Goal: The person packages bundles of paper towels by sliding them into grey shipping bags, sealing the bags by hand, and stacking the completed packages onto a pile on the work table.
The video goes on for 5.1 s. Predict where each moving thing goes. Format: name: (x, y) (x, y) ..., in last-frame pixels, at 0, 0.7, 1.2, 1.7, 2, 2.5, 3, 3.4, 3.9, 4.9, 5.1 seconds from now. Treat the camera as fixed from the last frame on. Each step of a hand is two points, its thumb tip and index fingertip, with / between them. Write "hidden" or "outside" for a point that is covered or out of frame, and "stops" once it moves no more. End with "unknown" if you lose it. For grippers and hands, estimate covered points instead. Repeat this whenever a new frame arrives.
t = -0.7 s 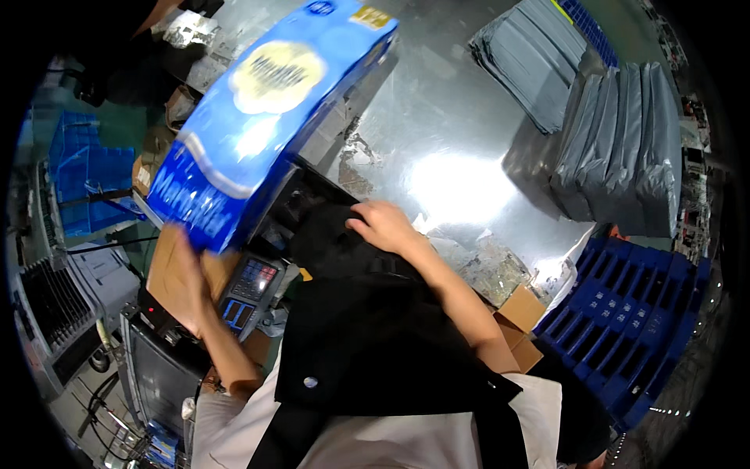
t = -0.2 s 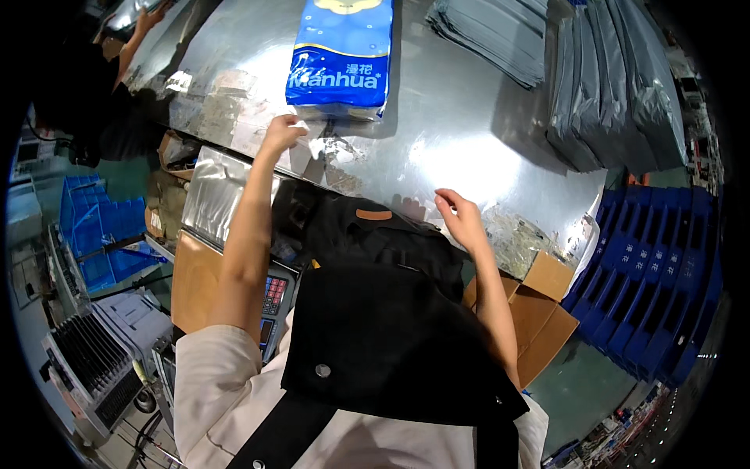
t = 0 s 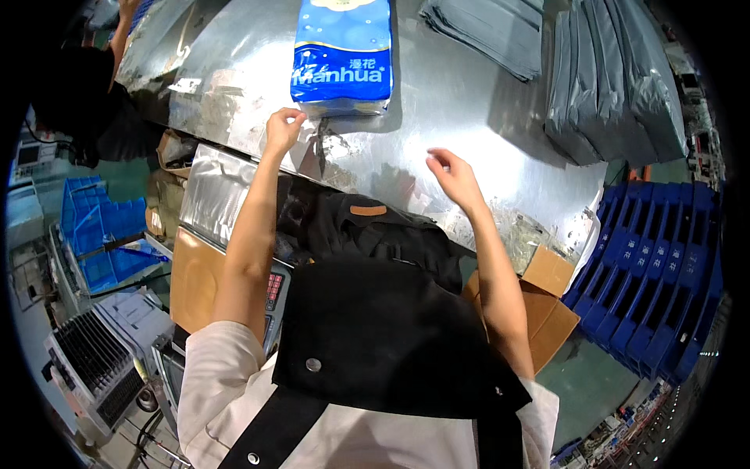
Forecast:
blue Manhua paper towel pack: (345, 33) (385, 96) (472, 111) (482, 92) (475, 86) (472, 96) (472, 96) hidden hidden hidden hidden
grey plastic shipping bag: (490, 26) (490, 26) (490, 26) outside outside (505, 6) (486, 55) (477, 82) (474, 99) (460, 130) (462, 125)
clear adhesive backing strip: hidden hidden hidden hidden hidden hidden hidden hidden hidden (418, 215) (491, 316)
left hand: (304, 118)/(300, 117) (326, 90)/(352, 96) (432, 95)/(416, 84) (460, 23)/(463, 20) outside (451, 17)/(450, 15) (389, 131)/(385, 127) (430, 194)/(423, 193) (383, 182)/(371, 194) (384, 167)/(377, 169) (374, 171)/(365, 178)
right hand: (429, 160)/(431, 152) (460, 160)/(477, 119) (499, 152)/(512, 149) (511, 21)/(517, 27) (500, 10)/(507, 7) (536, 58)/(536, 58) (487, 174)/(489, 172) (447, 197)/(447, 197) (461, 213)/(468, 222) (435, 237)/(437, 232) (496, 317)/(499, 306)

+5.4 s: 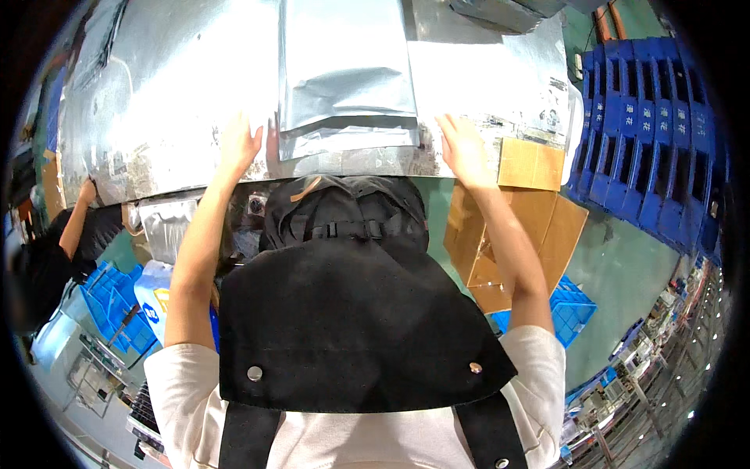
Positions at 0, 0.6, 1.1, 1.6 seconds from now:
grey plastic shipping bag: (346, 53) (344, 4) outside hidden
left hand: (261, 126)/(256, 105) (266, 90)/(271, 83) (290, 32)/(314, 31) outside
right hand: (450, 141)/(444, 126) (433, 68)/(427, 65) (400, 25)/(395, 36) unknown

